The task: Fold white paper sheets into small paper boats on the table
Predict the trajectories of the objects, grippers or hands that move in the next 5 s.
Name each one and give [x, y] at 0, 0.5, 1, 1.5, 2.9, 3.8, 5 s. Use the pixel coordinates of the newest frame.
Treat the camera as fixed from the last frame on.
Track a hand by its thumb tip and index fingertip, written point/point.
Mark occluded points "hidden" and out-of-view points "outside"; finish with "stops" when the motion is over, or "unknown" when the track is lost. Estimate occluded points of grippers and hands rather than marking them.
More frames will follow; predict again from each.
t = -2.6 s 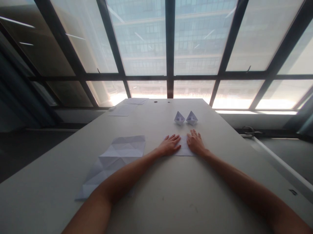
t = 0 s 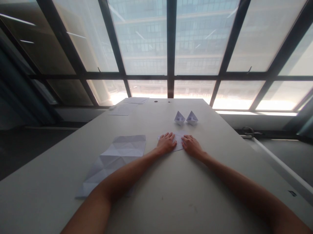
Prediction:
folded white paper sheet: [178, 142] [180, 146] [182, 149] [181, 150] [179, 143] stops
left hand: [176, 142]/[175, 136] [176, 139]/[175, 142] [182, 150]/[186, 142] [181, 150]/[185, 141] [176, 138]/[175, 139] [170, 133]/[172, 131] [183, 148]/[181, 136]
right hand: [183, 143]/[181, 140] [185, 141]/[182, 138] [186, 141]/[183, 136] [183, 143]/[180, 137] [183, 139]/[183, 141] [187, 135]/[185, 132] [180, 144]/[180, 136]

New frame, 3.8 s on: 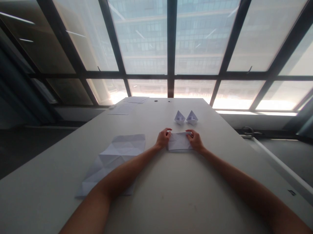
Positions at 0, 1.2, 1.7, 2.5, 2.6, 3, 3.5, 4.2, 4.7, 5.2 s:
left hand: [170, 132]/[172, 130] [182, 148]/[181, 136] [177, 141]/[171, 134] [180, 145]/[181, 136] [180, 145]/[181, 136] [179, 145]/[180, 137] [179, 146]/[183, 139] [182, 151]/[185, 139] [181, 150]/[185, 141] [179, 138]/[178, 142]
right hand: [187, 134]/[185, 132] [180, 143]/[180, 136] [185, 141]/[190, 134] [180, 144]/[178, 136] [179, 144]/[178, 136] [182, 142]/[187, 135] [183, 142]/[181, 134] [182, 142]/[182, 136] [183, 142]/[180, 137] [179, 143]/[177, 142]

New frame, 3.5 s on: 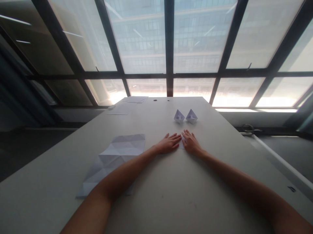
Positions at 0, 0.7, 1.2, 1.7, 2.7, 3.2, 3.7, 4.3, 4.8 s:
left hand: [179, 145]/[183, 138] [182, 150]/[185, 138] [182, 149]/[185, 140] [179, 137]/[178, 141] [179, 141]/[181, 139] [179, 138]/[179, 143] [180, 144]/[183, 138] [181, 146]/[184, 139] [181, 147]/[186, 140]
right hand: [184, 140]/[182, 133] [183, 140]/[182, 135] [183, 141]/[180, 136] [179, 142]/[177, 141] [188, 133]/[188, 136] [191, 134]/[191, 127] [182, 141]/[176, 135] [185, 138]/[184, 133] [184, 141]/[181, 134]

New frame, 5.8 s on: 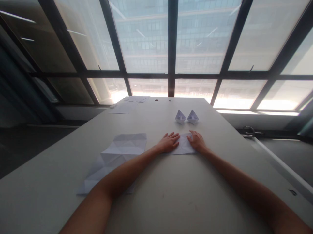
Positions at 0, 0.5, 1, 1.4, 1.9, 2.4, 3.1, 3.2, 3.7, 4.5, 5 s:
right hand: [188, 136]/[189, 131] [188, 137]/[184, 128] [182, 140]/[181, 142] [181, 143]/[180, 134] [187, 139]/[183, 133] [183, 142]/[181, 135] [185, 139]/[181, 135] [184, 140]/[181, 135] [181, 144]/[180, 134] [182, 143]/[179, 137] [183, 141]/[180, 136]

